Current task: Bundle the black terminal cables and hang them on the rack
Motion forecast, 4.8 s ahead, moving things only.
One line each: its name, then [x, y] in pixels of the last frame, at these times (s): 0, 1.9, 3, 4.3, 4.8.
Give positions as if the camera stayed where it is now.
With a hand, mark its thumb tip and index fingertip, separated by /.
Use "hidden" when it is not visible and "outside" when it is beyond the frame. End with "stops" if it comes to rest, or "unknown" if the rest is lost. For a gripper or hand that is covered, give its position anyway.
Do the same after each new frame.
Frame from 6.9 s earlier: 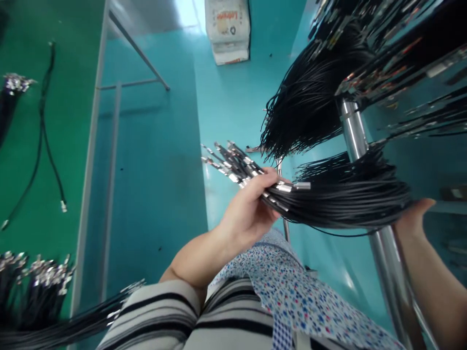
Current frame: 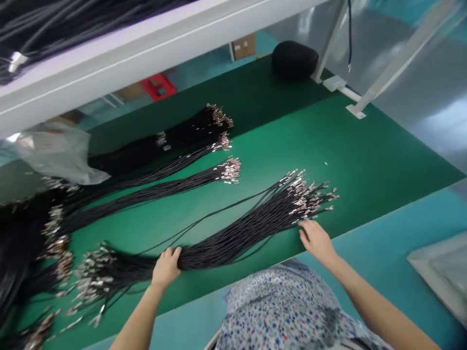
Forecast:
large bundle of black terminal cables: [215, 248] [221, 244] [208, 253] [186, 276] [184, 284]
left hand: [173, 267]/[178, 250] [121, 299]/[123, 268] [270, 206]/[265, 202] [285, 216]/[283, 217] [286, 227]/[284, 231]

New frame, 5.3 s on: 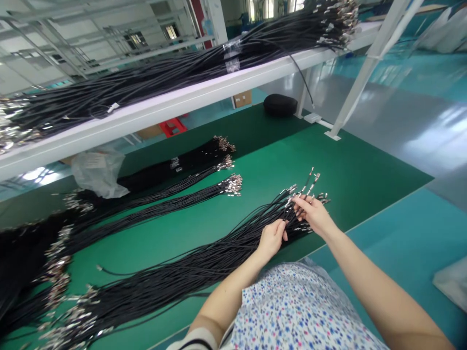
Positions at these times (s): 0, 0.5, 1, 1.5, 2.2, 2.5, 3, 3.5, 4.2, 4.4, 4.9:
large bundle of black terminal cables: [190, 272] [196, 274] [202, 275] [208, 263] [192, 259] [191, 258] [197, 241] [200, 252] [199, 247] [201, 251] [201, 251]
small bunch of black terminal cables: hidden hidden hidden hidden [277, 225] [281, 231] [279, 235] [226, 209] [249, 206] [252, 205] [246, 208]
left hand: [284, 222]/[290, 226] [289, 228]/[288, 214] [286, 228]/[290, 223] [117, 244]/[116, 251] [280, 228]/[282, 234] [285, 235]/[291, 239] [283, 238]/[283, 248] [229, 201]/[232, 202] [256, 197]/[262, 200] [258, 196]/[264, 196] [248, 197]/[253, 202]
right hand: [295, 198]/[296, 202] [305, 195]/[301, 198] [317, 193]/[313, 201] [312, 197]/[310, 204] [283, 201]/[277, 202] [275, 208]/[271, 215] [276, 216]/[273, 226] [268, 206]/[267, 206] [268, 229]/[264, 233] [271, 235]/[269, 240] [269, 240]/[265, 243]

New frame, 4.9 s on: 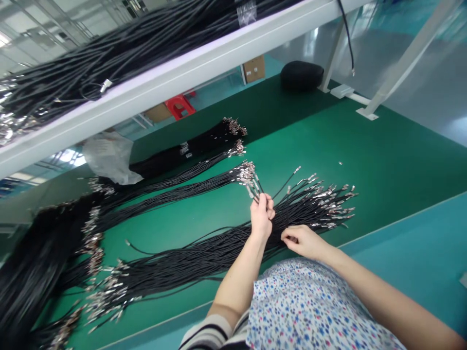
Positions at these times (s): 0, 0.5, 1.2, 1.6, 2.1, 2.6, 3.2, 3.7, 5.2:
large bundle of black terminal cables: [215, 253] [215, 253] [211, 253] [211, 254] [209, 252] [211, 250] [206, 254] stops
small bunch of black terminal cables: [261, 204] [273, 213] [241, 203] [246, 202] [255, 183] [257, 181] [261, 188] [269, 182] [281, 198]
left hand: [264, 192]/[269, 196] [281, 208]/[282, 215] [243, 195]/[244, 197] [247, 195]/[249, 197] [259, 174]/[260, 179] [262, 171]/[261, 179] [265, 178]/[270, 182] [277, 175]/[273, 183] [291, 197]/[286, 202]
right hand: [287, 238]/[282, 241] [283, 226]/[281, 229] [283, 189]/[282, 190] [286, 195]/[288, 197] [288, 186]/[288, 187] [281, 181]/[282, 182] [300, 187]/[292, 188] [298, 185]/[300, 188] [293, 203]/[290, 203]

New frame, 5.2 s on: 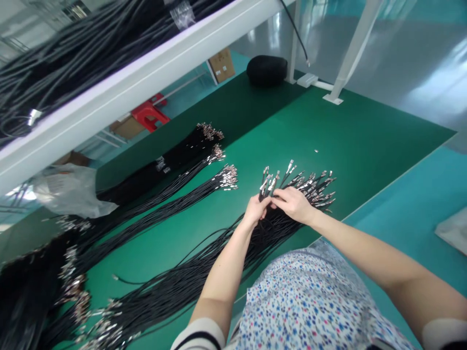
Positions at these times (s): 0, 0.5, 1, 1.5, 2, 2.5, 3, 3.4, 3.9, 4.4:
small bunch of black terminal cables: [263, 199] [258, 202] [249, 208] [283, 204] [260, 197] [245, 207] [250, 206] [254, 206] [262, 214] [260, 230]
left hand: [272, 196]/[269, 201] [269, 197]/[268, 199] [259, 199]/[254, 203] [297, 207]/[290, 203] [269, 191]/[266, 201] [257, 199]/[251, 207] [261, 203]/[261, 204] [265, 207]/[264, 210] [275, 211]/[275, 210] [273, 228]/[273, 232]
right hand: [275, 201]/[273, 201] [265, 214]/[268, 218] [303, 203]/[294, 200] [295, 198]/[293, 200] [303, 216]/[303, 217] [292, 203]/[293, 205] [282, 202]/[283, 204] [282, 204]/[279, 195] [298, 208]/[300, 212] [268, 227]/[277, 235]

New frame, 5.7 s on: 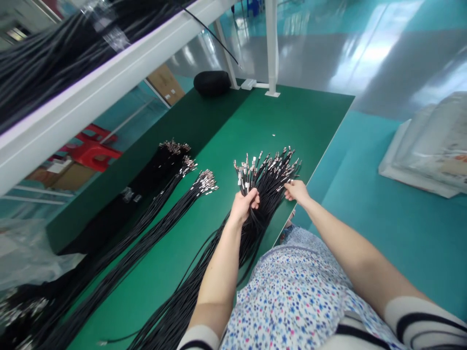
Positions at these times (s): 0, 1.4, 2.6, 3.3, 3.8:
small bunch of black terminal cables: [247, 195] [207, 204] [211, 198] [220, 201] [228, 196]
left hand: [257, 188]/[258, 194] [216, 195]/[218, 204] [222, 190]/[225, 193] [231, 194]/[234, 194] [241, 192]/[240, 197]
right hand: [283, 185]/[286, 188] [266, 198]/[268, 204] [271, 193]/[273, 197] [231, 195]/[238, 207] [255, 190]/[268, 199]

